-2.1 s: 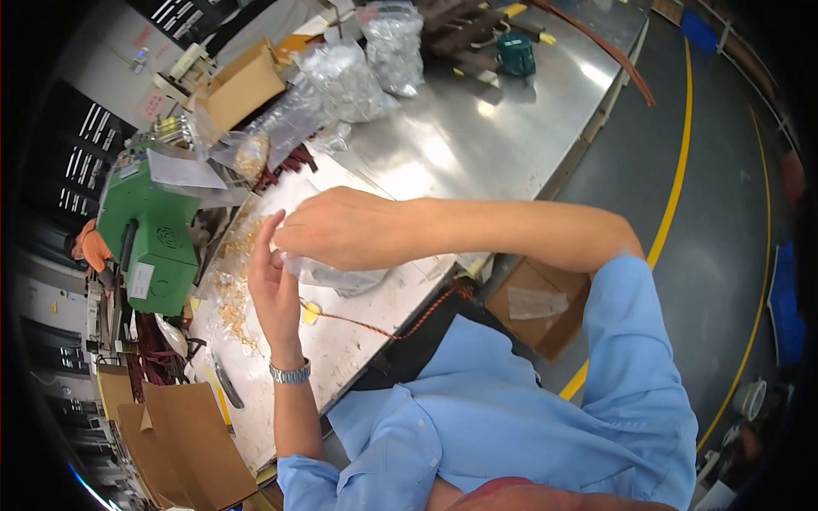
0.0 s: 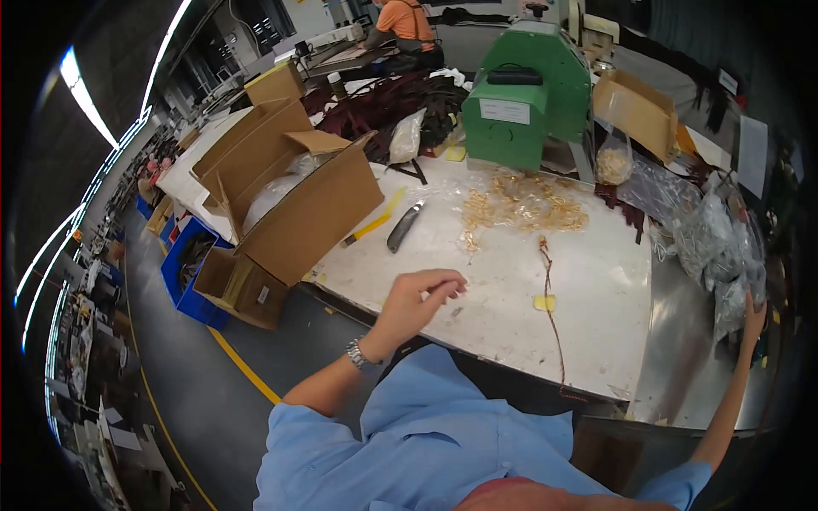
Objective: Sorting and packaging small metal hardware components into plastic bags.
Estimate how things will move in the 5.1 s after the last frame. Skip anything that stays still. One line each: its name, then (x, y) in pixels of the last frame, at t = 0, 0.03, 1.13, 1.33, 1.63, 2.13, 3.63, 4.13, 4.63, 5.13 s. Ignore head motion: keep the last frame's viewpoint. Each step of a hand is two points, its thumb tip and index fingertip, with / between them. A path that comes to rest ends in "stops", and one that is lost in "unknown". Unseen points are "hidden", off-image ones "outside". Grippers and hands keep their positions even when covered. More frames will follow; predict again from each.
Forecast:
open clear bag of silver hardware: (734, 307) (741, 306) (721, 291) stops
small silver metal fitting: (662, 245) (662, 245) (646, 241) (704, 258) (756, 267) hidden hidden hidden hidden hidden
clear plastic bag with white label: (271, 202) (271, 202) (271, 202) (271, 202) (271, 202) (271, 202) (271, 202) (271, 202) (251, 223) (253, 223)
large cardboard box with open flaps: (288, 198) (288, 198) (288, 198) (288, 198) (288, 198) (288, 198) (288, 198) (264, 213) (264, 209) (268, 206)
left hand: (453, 286)/(462, 283) (427, 273)/(435, 270) (436, 296)/(442, 296) (435, 296)/(443, 296) (436, 295)/(443, 295) (432, 295)/(439, 294) (247, 213)/(248, 202) (224, 253)/(226, 251) (254, 218)/(234, 230) (255, 216)/(238, 227)
right hand: (749, 285)/(756, 283) (748, 291)/(757, 290) (641, 249)/(646, 249) (702, 258)/(705, 264) (755, 263)/(755, 270) (732, 289)/(737, 281) (335, 212)/(295, 177) (329, 235)/(301, 213) (323, 241)/(297, 217) (326, 235)/(299, 215)

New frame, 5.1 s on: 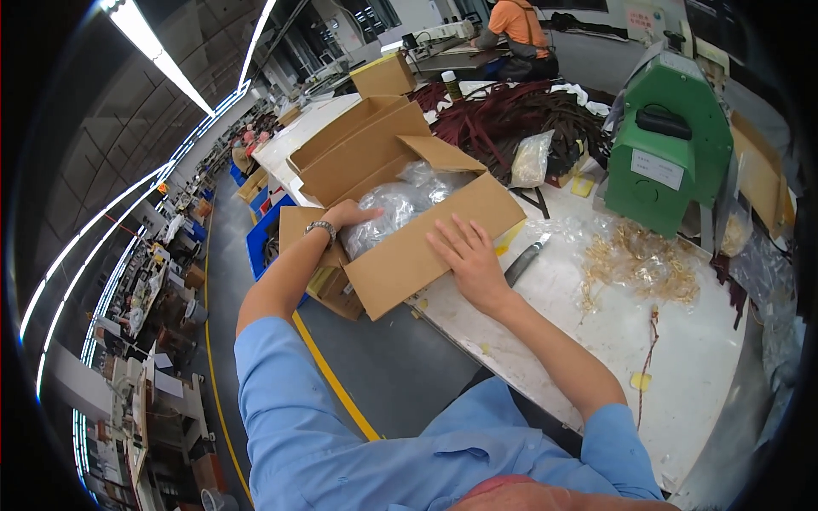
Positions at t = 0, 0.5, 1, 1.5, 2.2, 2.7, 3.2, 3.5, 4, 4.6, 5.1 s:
clear plastic bag with white label: (377, 220) (359, 219) (400, 173) (608, 361) (621, 376) (616, 378) (635, 391) (634, 396) (634, 389) stops
bunch of silver metal rings in thin plastic: hidden hidden (413, 190) (608, 360) (621, 373) (612, 368) (631, 388) (633, 394) (634, 388) stops
left hand: (380, 214)/(359, 219) (362, 186)/(342, 191) (377, 95)/(360, 104) (576, 328)/(581, 326) (568, 345)/(564, 350) (563, 341)/(563, 339) (574, 388)/(580, 384) (595, 360)/(605, 350) (583, 414)/(595, 396) (593, 383)/(590, 380) (592, 379)/(606, 370)
right hand: (457, 259)/(432, 234) (462, 257)/(435, 233) (443, 275)/(464, 218) (642, 362)/(632, 350) (626, 411)/(623, 391) (625, 396)/(618, 385) (608, 429)/(634, 391) (597, 421)/(626, 371) (597, 409)/(630, 354) (599, 395)/(631, 352) (600, 386)/(630, 352)

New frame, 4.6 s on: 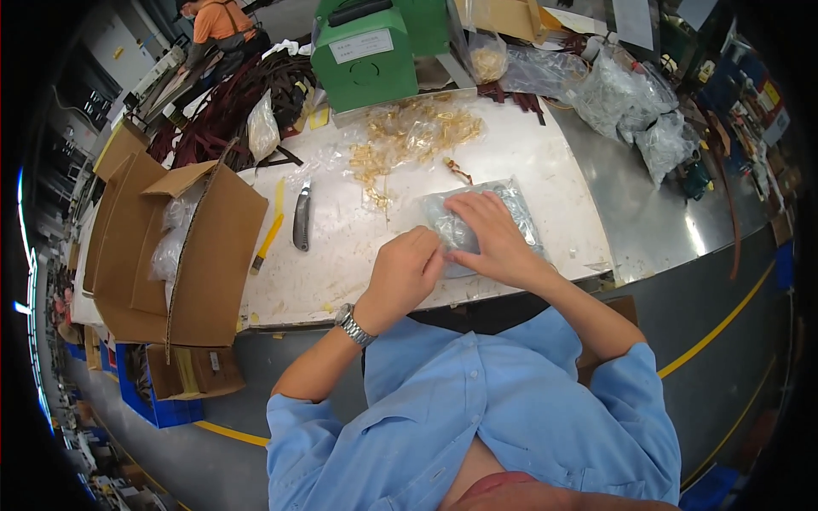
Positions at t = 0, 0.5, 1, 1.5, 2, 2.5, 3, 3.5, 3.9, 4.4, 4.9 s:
clear plastic bag with white label: (483, 227) (482, 226) (481, 226) (479, 224) (478, 226) (474, 221) (465, 230) (478, 228) (484, 233) (442, 232) (440, 240)
bunch of silver metal rings in thin plastic: (483, 227) (482, 226) (486, 226) (483, 225) (481, 226) (474, 221) (465, 232) (478, 228) (484, 233) (442, 232) (440, 243)
strip of clear tape: hidden hidden hidden (410, 223) (401, 232) (394, 240) (395, 237) (409, 217) (415, 201) hidden hidden
left hand: (440, 254)/(434, 254) (435, 252)/(438, 234) (437, 246)/(444, 235) (419, 224)/(415, 219) (427, 227)/(429, 211) (387, 227)/(390, 225) (386, 231)/(389, 226) (402, 212)/(403, 208) (409, 188)/(411, 184) (377, 178)/(377, 174) (393, 157)/(396, 155)
right hand: (457, 259)/(451, 204) (451, 252)/(450, 205) (452, 245)/(445, 194) (449, 246)/(448, 190) (444, 242)/(450, 187) (444, 239)/(446, 193) (433, 215)/(429, 195) (506, 213)/(512, 202) (533, 260)/(529, 225) (491, 278)/(491, 242) (481, 297)/(500, 284)

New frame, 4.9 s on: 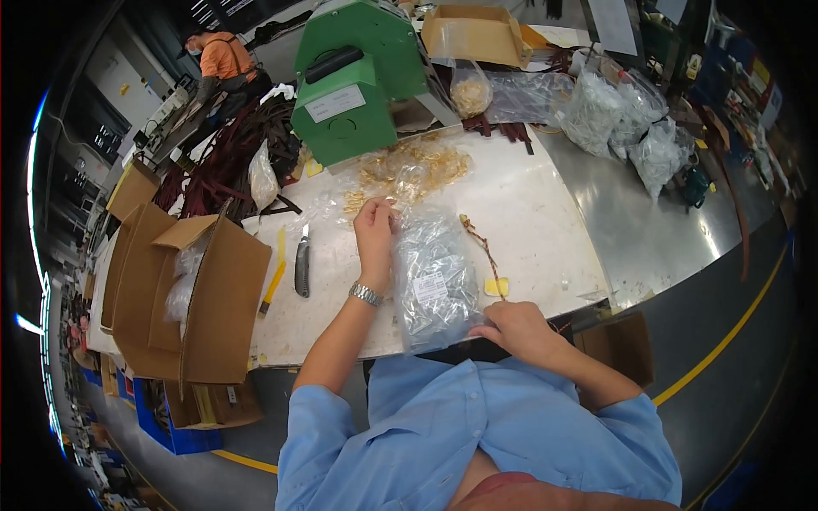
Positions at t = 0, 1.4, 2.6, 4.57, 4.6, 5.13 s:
clear plastic bag with white label: (435, 281) (410, 186) (407, 174) (372, 82) (368, 82) (325, 139)
bunch of silver metal rings in thin plastic: (435, 284) (413, 195) (420, 215) (413, 217) stops
left hand: (387, 202)/(390, 200) (353, 158)/(348, 189) (326, 101)/(337, 126) (262, 5)/(269, 27) (253, 7)/(258, 29) (180, 159)/(201, 167)
right hand: (477, 334)/(495, 321) (442, 119)/(473, 146) (421, 277)/(424, 273) (429, 203)/(383, 237) (429, 202)/(382, 236) (455, 191)/(442, 189)

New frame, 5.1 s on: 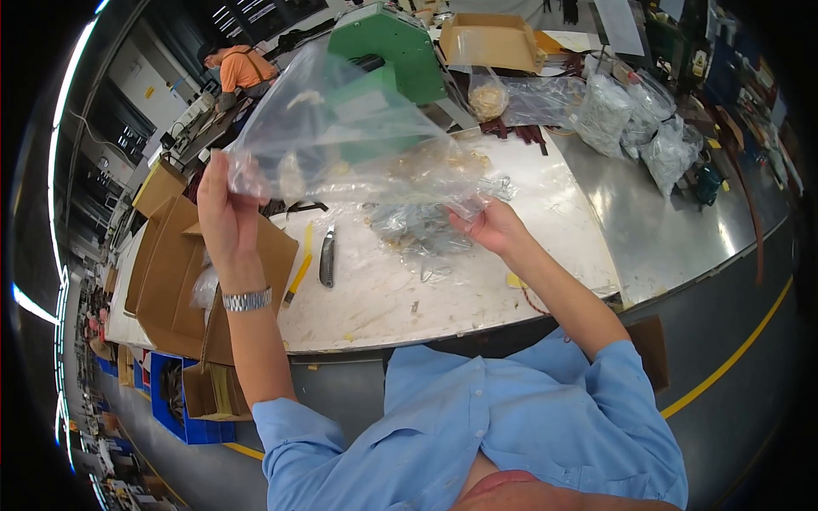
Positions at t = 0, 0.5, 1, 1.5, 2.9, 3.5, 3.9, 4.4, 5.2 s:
clear plastic bag with white label: (345, 141) (380, 267) (402, 291) (401, 292) (367, 299) (368, 319) (387, 327) (386, 340) (384, 346)
strip of clear tape: hidden hidden hidden hidden hidden hidden hidden (372, 307) (348, 314)
left hand: (213, 155)/(233, 162) (292, 257)/(290, 247) (431, 250)/(432, 222) (422, 242)/(410, 237) (343, 245)/(347, 242) (350, 248)/(346, 220) (364, 275)/(361, 281) (338, 281)/(348, 299) (305, 293)/(318, 306)
right hand: (468, 190)/(456, 189) (465, 201)/(452, 208) (469, 207)/(452, 218) (456, 215)/(448, 222) (496, 191)/(504, 181) (395, 283)/(390, 281) (398, 299)/(405, 301) (430, 329)/(410, 311) (430, 322)/(417, 309)

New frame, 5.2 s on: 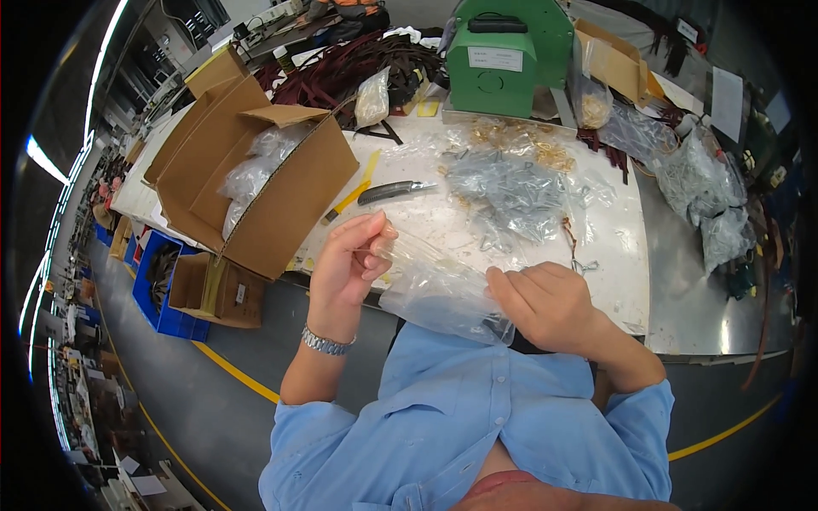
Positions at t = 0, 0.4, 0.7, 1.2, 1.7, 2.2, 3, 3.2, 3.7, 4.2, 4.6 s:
clear plastic bag with white label: (445, 300) (478, 253) (448, 146) (389, 140) hidden hidden hidden hidden hidden hidden hidden
strip of clear tape: (419, 253) (338, 234) (349, 240) (393, 252) (492, 296) (606, 379) hidden hidden hidden hidden hidden
translucent white plastic scrap: hidden hidden hidden hidden hidden (625, 464) (572, 398) (569, 398) (557, 398) (570, 402) (570, 402)
left hand: (375, 215)/(385, 233) (272, 226)/(291, 239) (289, 240)/(310, 225) (340, 237)/(358, 230) (493, 268)/(502, 275) (605, 363)/(608, 369) (605, 332)/(617, 337) (598, 329)/(608, 332) (594, 328)/(601, 330) (606, 331)/(615, 334) (619, 335)/(623, 338)
right hand: (500, 292)/(497, 274) (553, 240)/(548, 230) (502, 127)/(485, 134) (437, 122)/(436, 125) (527, 287)/(504, 303) (610, 391)/(598, 388) (576, 410)/(577, 409) (565, 404)/(566, 401) (540, 409)/(544, 404) (553, 386)/(557, 381) (578, 356)/(577, 353)

